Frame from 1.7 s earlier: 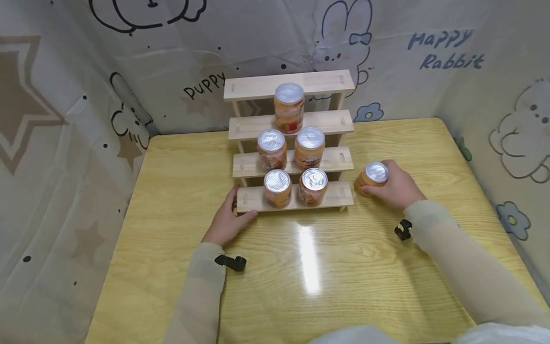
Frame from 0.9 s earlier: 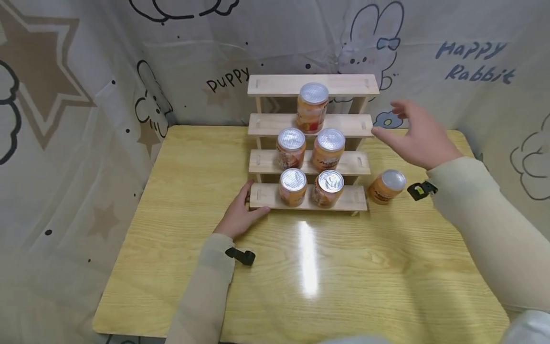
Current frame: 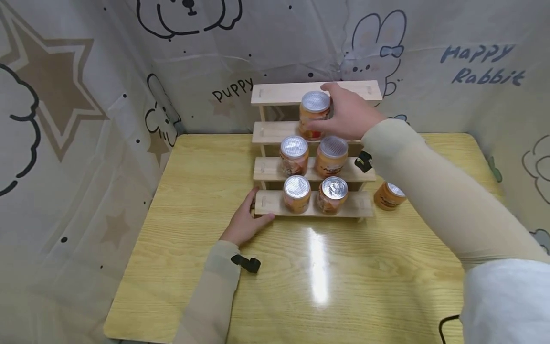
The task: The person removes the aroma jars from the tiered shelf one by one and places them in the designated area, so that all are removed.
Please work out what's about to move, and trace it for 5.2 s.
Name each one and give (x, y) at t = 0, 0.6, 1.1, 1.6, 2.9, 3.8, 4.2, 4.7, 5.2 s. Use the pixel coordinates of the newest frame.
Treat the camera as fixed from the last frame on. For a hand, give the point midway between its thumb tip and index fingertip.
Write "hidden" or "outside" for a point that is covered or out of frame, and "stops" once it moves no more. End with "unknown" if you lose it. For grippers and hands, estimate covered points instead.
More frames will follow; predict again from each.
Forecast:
orange aroma jar with silver lid: (315, 115) (312, 114) (319, 105) (392, 114) (424, 195) (423, 190) stops
right hand: (312, 107) (307, 114) (316, 101) (388, 109) (419, 193) (414, 159) (365, 146) (328, 147) (323, 153)

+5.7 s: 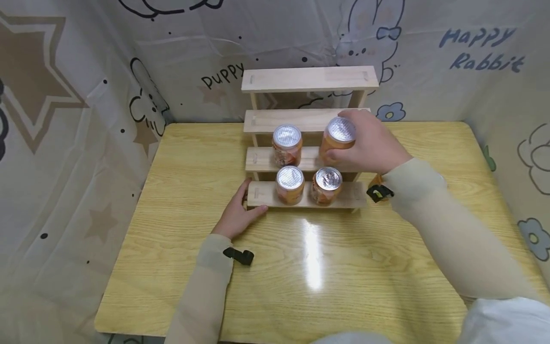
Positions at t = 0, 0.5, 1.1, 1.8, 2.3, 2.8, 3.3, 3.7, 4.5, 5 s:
orange aroma jar with silver lid: (338, 140) (393, 163) (392, 209) (391, 214) stops
orange aroma jar with silver lid: (287, 145) (287, 145) (287, 145) (287, 145) (287, 145) (287, 145) (287, 144) (286, 144) (303, 136) (390, 146)
right hand: (331, 137) (383, 155) (383, 203) (383, 213) (380, 183) (320, 142) (285, 140) (280, 142) (299, 134) (379, 145)

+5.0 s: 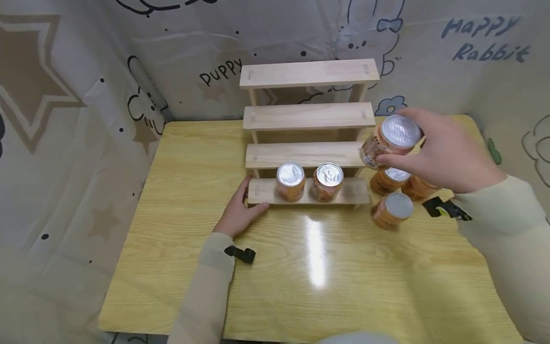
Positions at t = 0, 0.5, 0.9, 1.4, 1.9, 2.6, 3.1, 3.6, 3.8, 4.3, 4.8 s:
orange aroma jar with silver lid: (391, 140) (453, 185) (449, 201) (437, 210) stops
orange aroma jar with silver lid: (327, 182) (327, 182) (327, 182) (327, 182) (327, 182) (327, 182) (327, 182) (328, 182) (331, 183) (353, 203) (379, 237)
right hand: (379, 139) (440, 183) (435, 198) (424, 205) (431, 199) (356, 169) (321, 175) (322, 178) (324, 179) (344, 202) (371, 233)

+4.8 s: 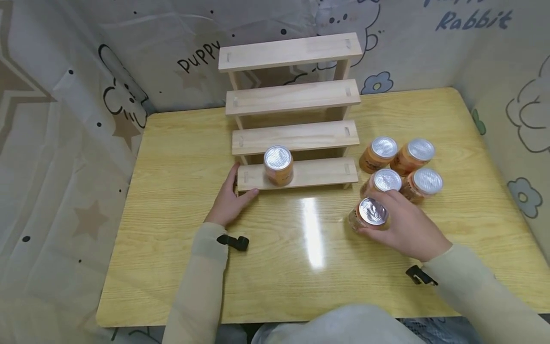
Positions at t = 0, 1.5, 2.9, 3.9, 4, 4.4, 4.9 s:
orange aroma jar with silver lid: (278, 164) (278, 164) (281, 169) (387, 179) (395, 183) (432, 198) (429, 219)
right hand: (359, 213) (343, 187) (275, 167) (378, 178) (390, 181) (418, 197) (419, 214)

